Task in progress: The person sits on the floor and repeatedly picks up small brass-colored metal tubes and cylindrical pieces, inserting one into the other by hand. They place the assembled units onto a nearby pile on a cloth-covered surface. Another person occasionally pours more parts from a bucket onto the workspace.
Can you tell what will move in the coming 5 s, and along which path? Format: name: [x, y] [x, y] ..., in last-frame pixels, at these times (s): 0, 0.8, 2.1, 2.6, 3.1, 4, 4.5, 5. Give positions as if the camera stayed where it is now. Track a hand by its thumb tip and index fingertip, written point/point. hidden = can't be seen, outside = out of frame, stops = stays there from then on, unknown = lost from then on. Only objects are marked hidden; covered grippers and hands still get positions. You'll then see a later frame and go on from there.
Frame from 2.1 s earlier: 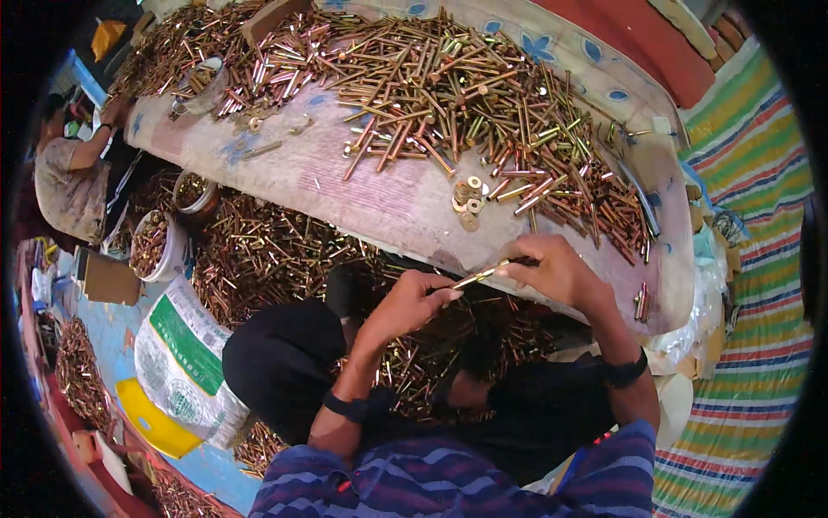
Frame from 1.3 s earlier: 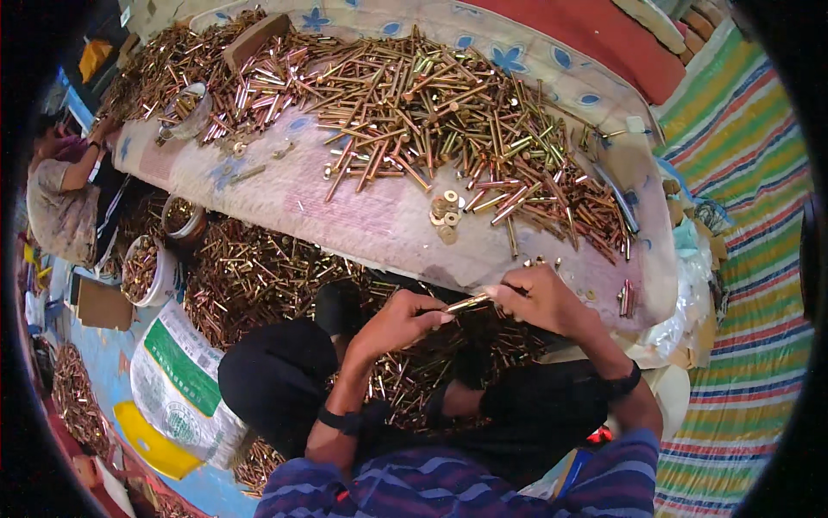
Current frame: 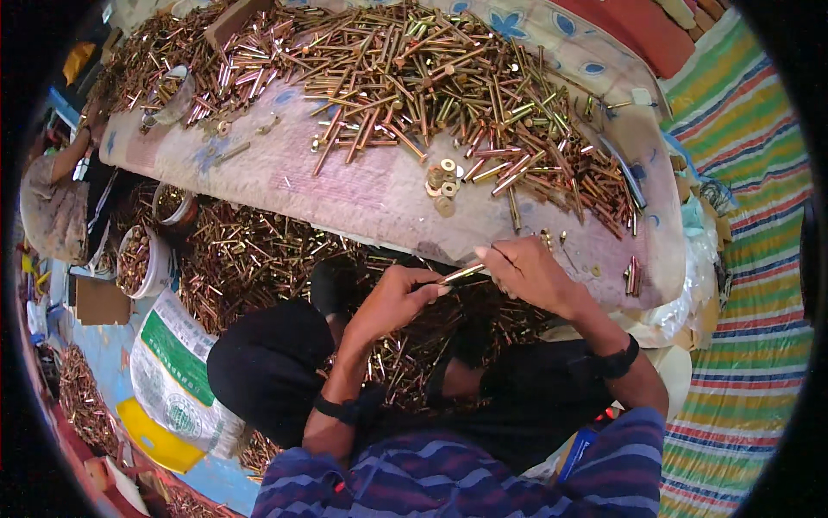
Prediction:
long brass bolt: [405, 141] [405, 141] [417, 185] [397, 227] [422, 232] [452, 255] stops
brass sleeve tube: [515, 211] [515, 211] [515, 211] [515, 211] [515, 211] [515, 211] [513, 202] [493, 237]
flat brass washer: hidden hidden hidden hidden [448, 220] [444, 261] stops
left hand: [441, 290]/[440, 288] [439, 292]/[438, 288] [416, 246]/[427, 261] [406, 238]/[419, 249] [429, 254]/[434, 261] [433, 276]/[437, 261] [435, 271]/[441, 265] [437, 273]/[447, 262]
right hand: [479, 258]/[504, 267] [475, 253]/[501, 277] [444, 203]/[451, 202] [450, 219]/[464, 207] [451, 220]/[458, 210] [467, 264]/[466, 258] [516, 212]/[531, 212] [512, 246]/[519, 240]

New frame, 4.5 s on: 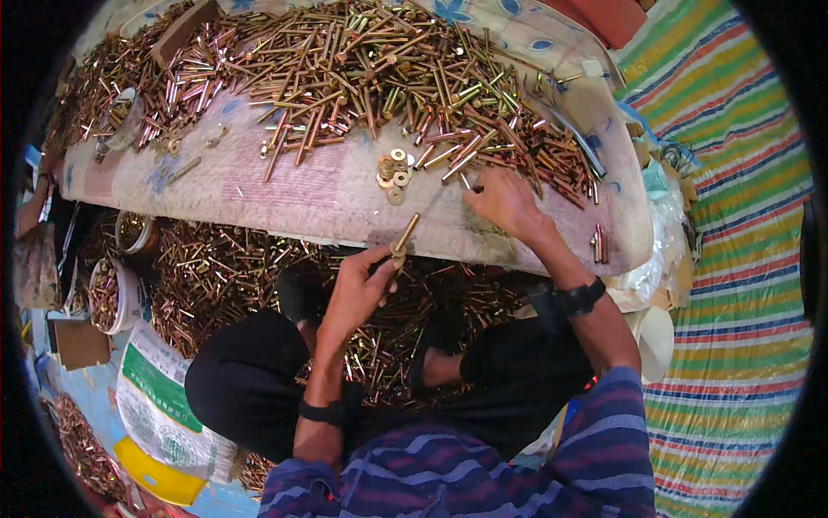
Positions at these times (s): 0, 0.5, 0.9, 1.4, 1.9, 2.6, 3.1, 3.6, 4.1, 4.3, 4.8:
long brass bolt: [405, 237] [411, 238] [409, 244] [412, 245] [415, 251] [429, 252] [428, 249] [422, 247] [420, 247] [424, 248] [424, 256]
brass sleeve tube: [467, 184] [450, 219] [446, 223] [453, 227] [447, 233] [435, 245] [429, 245] [421, 247] [419, 246] [423, 248] [424, 255]
small brass cone nut: hidden hidden hidden hidden hidden hidden hidden [524, 208] [499, 204] [461, 223] [449, 235]
left hand: [397, 263]/[403, 256] [399, 265]/[408, 252] [396, 264]/[400, 246] [390, 269]/[395, 251] [391, 272]/[399, 252] [410, 275]/[413, 256] [410, 271]/[417, 261] [410, 271]/[416, 260] [407, 271]/[413, 261] stops
right hand: [472, 193]/[487, 192] [471, 228]/[478, 221] [469, 230]/[473, 217] [476, 227]/[477, 213] [469, 232]/[473, 218] [419, 252]/[443, 248] [419, 255]/[433, 257] [524, 211]/[529, 204] [505, 212]/[501, 200] [470, 234]/[462, 218] [462, 241]/[453, 226]

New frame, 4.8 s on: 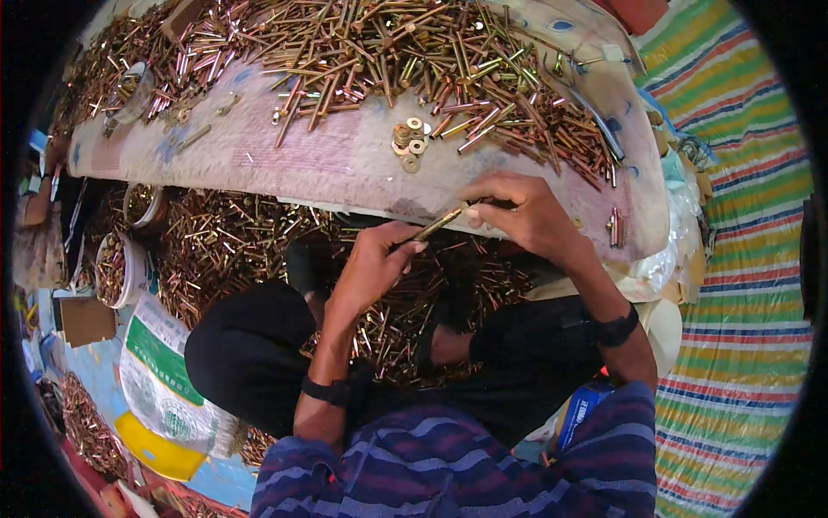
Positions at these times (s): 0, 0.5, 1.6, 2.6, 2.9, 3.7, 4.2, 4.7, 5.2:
long brass bolt: [439, 224] [439, 237] [410, 224] [448, 211] [447, 213] [444, 217] [440, 215] [434, 227] [431, 276]
brass sleeve tube: [439, 224] [439, 237] [410, 224] [448, 211] [447, 213] [444, 217] [440, 215] [434, 227] [433, 274]
small brass cone nut: [464, 205] [466, 226] hidden hidden hidden hidden hidden hidden hidden
left hand: [417, 246]/[423, 234] [419, 256]/[425, 243] [379, 200]/[386, 219] [419, 191]/[420, 223] [418, 193]/[415, 228] [417, 195]/[417, 228] [417, 193]/[418, 225] [411, 208]/[417, 224] [395, 212]/[399, 236]
right hand: [478, 211]/[469, 195] [471, 227]/[493, 218] [448, 219]/[456, 216] [484, 202]/[487, 213] [487, 201]/[490, 213] [474, 208]/[481, 227] [471, 205]/[479, 225] [463, 220]/[468, 246] [448, 245]/[478, 278]

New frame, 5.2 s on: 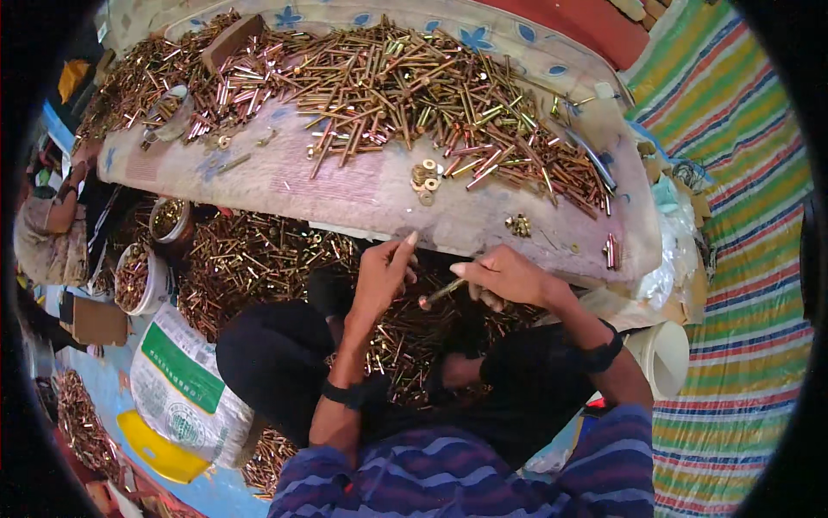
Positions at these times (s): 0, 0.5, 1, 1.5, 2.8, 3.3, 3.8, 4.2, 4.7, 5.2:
long brass bolt: hidden hidden [418, 124] [494, 227] [427, 226] [401, 216] [432, 232] [440, 239] [429, 224] [438, 229]
flat brass washer: hidden hidden hidden hidden hidden [423, 207] [449, 206] [453, 221] [420, 244] [427, 247]
left hand: [413, 239]/[416, 261] [415, 245]/[417, 256] [416, 243]/[419, 248] [431, 251]/[422, 228] [424, 247]/[429, 249] [407, 236]/[411, 240] [427, 251]/[428, 254] [433, 257]/[437, 259] [424, 249]/[428, 251] [429, 252]/[435, 254]
right hand: [458, 263]/[484, 294] [430, 155]/[439, 154] [426, 139]/[436, 148] [486, 233]/[496, 243] [483, 218]/[485, 206] [427, 204]/[443, 199] [455, 204]/[451, 206] [457, 225]/[451, 229] [478, 180]/[483, 192] [477, 192]/[474, 198]

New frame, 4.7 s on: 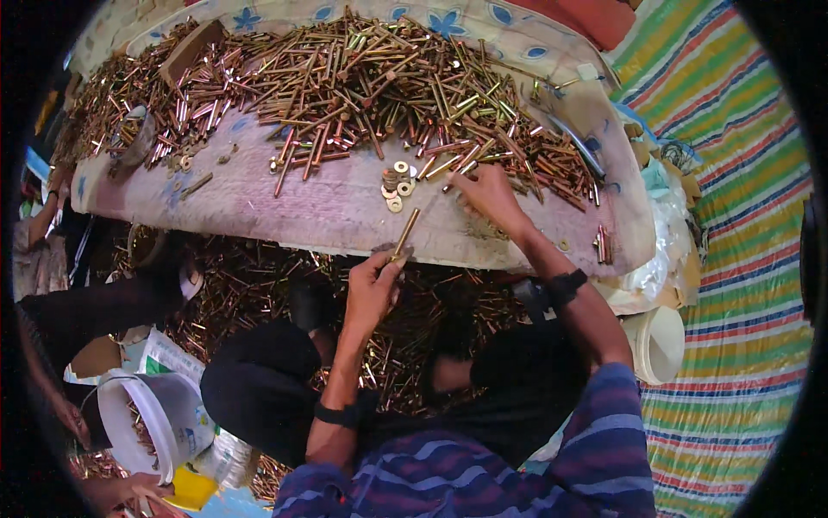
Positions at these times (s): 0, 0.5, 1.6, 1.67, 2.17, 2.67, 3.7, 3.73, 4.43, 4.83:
long brass bolt: [405, 233] [415, 238] [435, 257] [436, 256] [434, 257] [432, 258] [431, 254] [431, 254] [437, 255] [436, 260]
flat brass washer: [397, 255] [405, 258] [423, 273] [424, 274] [420, 275] [417, 279] hidden hidden hidden hidden
brass sleeve tube: [459, 177] [461, 190] [469, 224] [473, 221] [474, 222] [472, 226] [434, 257] [433, 257] [442, 259] [441, 263]
left hand: [402, 260]/[407, 261] [407, 264]/[414, 264] [429, 274]/[431, 273] [429, 276]/[429, 276] [424, 280]/[426, 281] [419, 283]/[424, 280] [424, 279]/[422, 289] stops
right hand: [455, 179]/[462, 191] [454, 196]/[452, 201] [480, 219]/[478, 223] [479, 220]/[477, 225] [472, 226]/[470, 227] [458, 239]/[460, 242] [504, 213]/[514, 209] [505, 213]/[515, 209] [467, 236]/[459, 228] [466, 243]/[456, 232]

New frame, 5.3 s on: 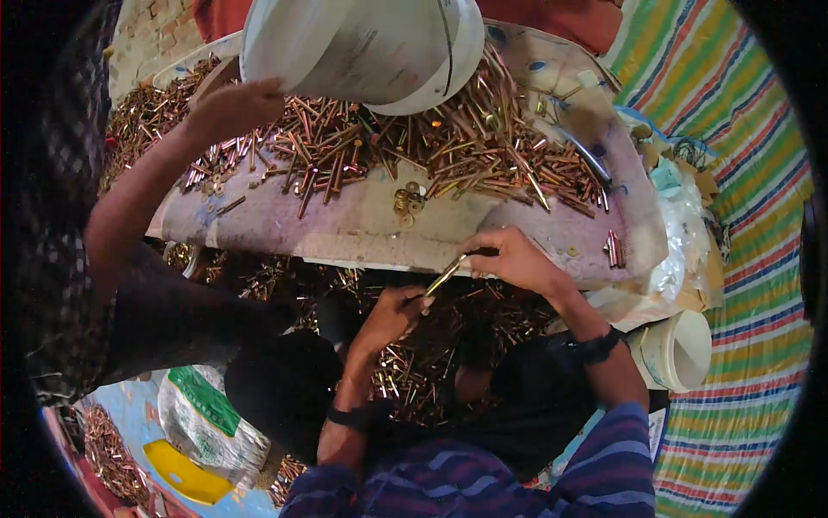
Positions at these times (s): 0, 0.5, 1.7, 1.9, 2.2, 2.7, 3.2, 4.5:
long brass bolt: [444, 276] [441, 287] [436, 290] [437, 292] [439, 295] [449, 286] [444, 286] [434, 301]
brass sleeve tube: [444, 276] [441, 287] [436, 290] [437, 292] [439, 295] [449, 286] [444, 286] [434, 301]
small brass cone nut: [463, 259] [459, 275] hidden hidden hidden hidden hidden hidden
left hand: [433, 301]/[430, 308] [427, 305]/[423, 317] [420, 307]/[421, 302] [425, 308]/[422, 299] [426, 311]/[425, 305] [437, 305]/[431, 297] [434, 304]/[432, 296] [423, 318]/[420, 309]
right hand: [466, 264]/[462, 257] [463, 273]/[469, 274] [453, 276]/[468, 294] [452, 277]/[469, 291] [457, 280]/[475, 295] [469, 268]/[484, 285] [465, 270]/[479, 281] [452, 290]/[467, 301]

